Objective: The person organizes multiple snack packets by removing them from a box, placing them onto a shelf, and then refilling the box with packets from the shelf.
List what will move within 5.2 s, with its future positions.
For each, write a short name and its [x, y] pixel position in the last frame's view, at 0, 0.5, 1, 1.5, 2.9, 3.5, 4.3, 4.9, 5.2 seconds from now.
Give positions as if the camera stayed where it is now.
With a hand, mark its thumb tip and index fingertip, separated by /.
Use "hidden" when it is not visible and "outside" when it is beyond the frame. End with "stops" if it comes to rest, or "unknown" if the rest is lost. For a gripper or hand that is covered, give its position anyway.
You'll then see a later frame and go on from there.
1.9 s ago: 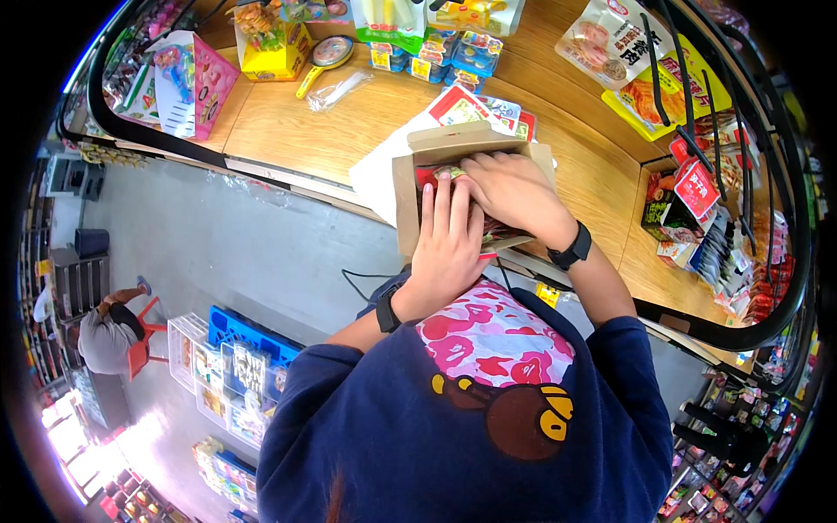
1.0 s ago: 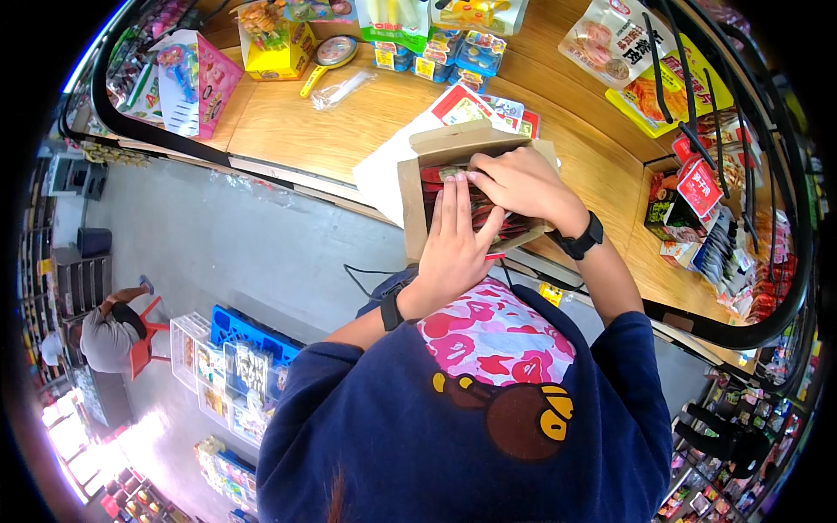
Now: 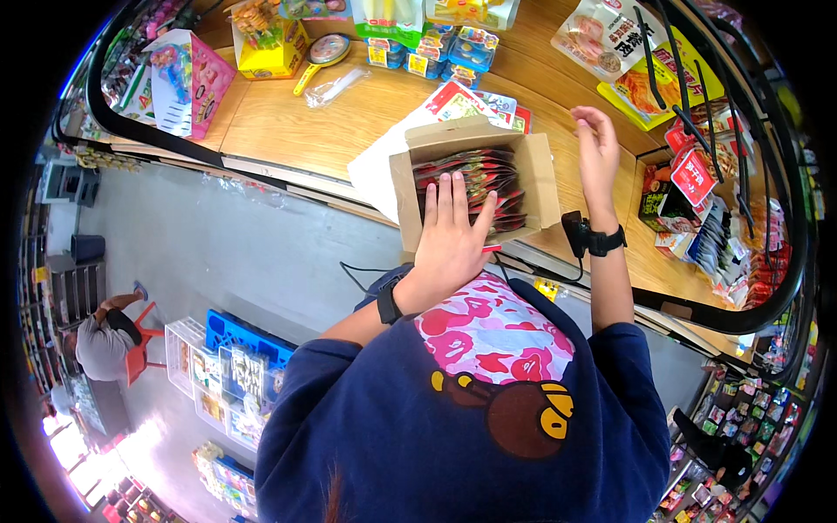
open cardboard box of snack packets: [472, 187] [464, 190] [441, 183] [442, 181] hidden hidden [438, 173] stops
bunch of red and white snack packets: [522, 122] [522, 122] [551, 153] [557, 143] [555, 152] [557, 145] [579, 140] [459, 169] [472, 174]
left hand: [486, 246]/[495, 188] [473, 248]/[490, 194] [453, 237]/[466, 181] [457, 237]/[468, 180] unknown
right hand: [576, 118]/[573, 107] [523, 156]/[530, 141] [569, 165]/[569, 153] [546, 163]/[567, 138] [530, 163]/[542, 139] [555, 164]/[561, 143] [590, 169]/[579, 146] [484, 207]/[480, 179] [482, 200]/[498, 160]

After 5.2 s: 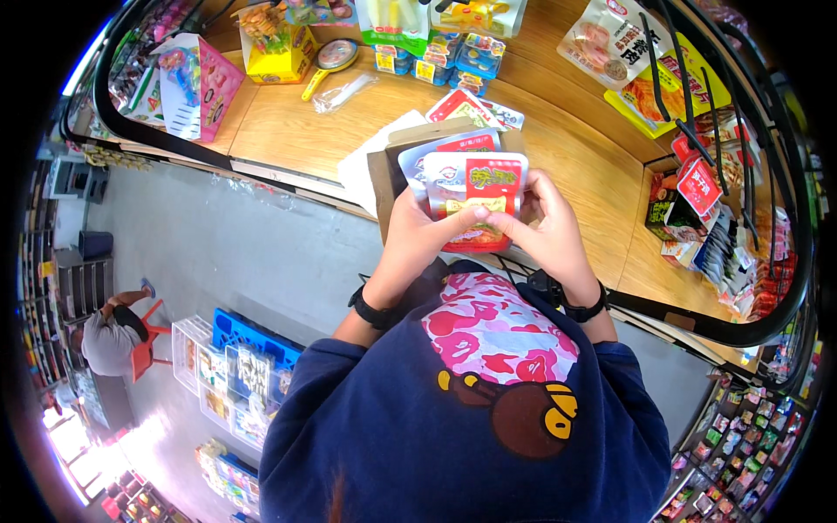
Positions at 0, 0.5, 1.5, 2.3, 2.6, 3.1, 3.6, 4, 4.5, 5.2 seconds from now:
bunch of red and white snack packets: [471, 194] [485, 183] [491, 200] [482, 201] [495, 208] [482, 234] [481, 257] [484, 269] [481, 263] [479, 125]
left hand: [479, 203]/[469, 174] [448, 181]/[448, 161] [487, 211]/[483, 187] [488, 211]/[478, 189] [494, 232]/[477, 188] [483, 253]/[492, 212] [460, 267]/[472, 241] [459, 283]/[462, 266] [465, 269]/[462, 231] [467, 202]/[448, 162]
right hand: [487, 210]/[504, 170] [534, 189]/[545, 151] [501, 201]/[503, 167] [500, 196]/[503, 166] [517, 214]/[507, 174] [505, 248]/[475, 231] [506, 259]/[497, 241] [507, 286]/[499, 254] [493, 277]/[489, 245] [484, 127]/[478, 110]

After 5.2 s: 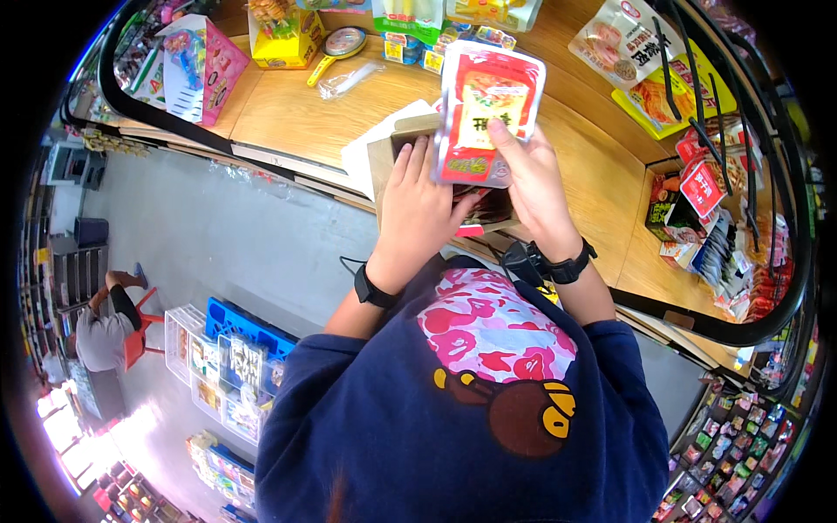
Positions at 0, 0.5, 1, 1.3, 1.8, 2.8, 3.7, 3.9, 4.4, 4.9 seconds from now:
bunch of red and white snack packets: [488, 115] [519, 100] [447, 147] [437, 148] [432, 158] [428, 159] hidden hidden hidden hidden
left hand: [472, 192]/[454, 151] [471, 193]/[449, 159] [464, 186]/[448, 161] [467, 188]/[447, 160] [469, 191]/[447, 171] [460, 193]/[448, 174] [440, 181]/[435, 154] [444, 182]/[442, 146] [453, 185]/[437, 145] [457, 181]/[437, 146]
right hand: [494, 116]/[486, 100] [516, 118]/[516, 99] [464, 148]/[448, 133] [472, 150]/[450, 133] [466, 162]/[447, 138] [462, 162]/[441, 139] [471, 154]/[465, 136] stops

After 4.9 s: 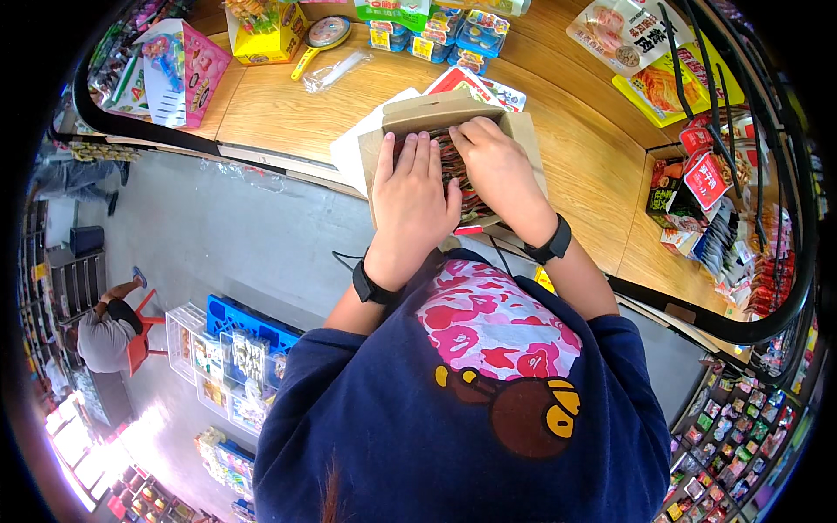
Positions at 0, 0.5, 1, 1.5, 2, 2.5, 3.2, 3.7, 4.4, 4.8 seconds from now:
open cardboard box of snack packets: [450, 167] [447, 171] [443, 179] [444, 182] [447, 191] [447, 191] [447, 191] [447, 191] [442, 174] [441, 172]
bunch of red and white snack packets: [462, 86] [462, 86] [470, 88] [503, 80] [426, 138] [418, 144] [458, 134] [436, 150] [485, 121] [499, 120]
left hand: [452, 174]/[430, 138] [448, 180]/[429, 142] [440, 193]/[422, 154] [443, 195]/[426, 156] [476, 207]/[457, 139] [426, 157]/[422, 130] [434, 159]/[435, 136] [428, 153]/[445, 143] [449, 210]/[449, 198] [447, 210]/[448, 197]
right hand: [467, 150]/[460, 131] [474, 146]/[458, 129] [494, 110]/[500, 95] [509, 105]/[519, 97] [493, 180]/[487, 162] [461, 173]/[484, 119] [495, 150]/[494, 122] [454, 171]/[458, 131] [489, 141]/[501, 109] [496, 144]/[506, 115]

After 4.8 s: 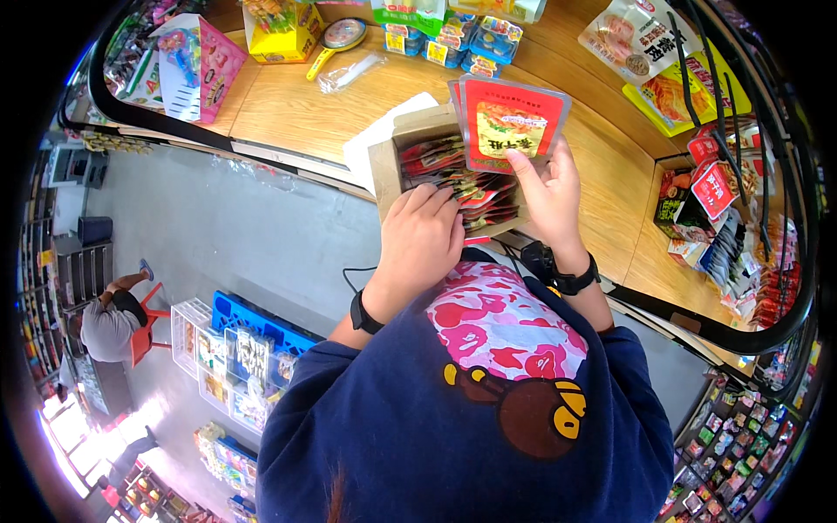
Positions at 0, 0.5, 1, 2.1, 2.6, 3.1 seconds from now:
bunch of red and white snack packets: [510, 126] [486, 171] [463, 196] [458, 214] [468, 213] [456, 213]
left hand: [457, 214]/[458, 201] [458, 218]/[459, 206] [473, 226]/[466, 206] [487, 243]/[468, 228] [486, 241]/[456, 237] [486, 242]/[458, 240]
right hand: [507, 149]/[518, 121] [510, 181]/[510, 152] [497, 187]/[483, 172] [484, 215]/[465, 175] [493, 206]/[469, 198] [481, 212]/[453, 191]

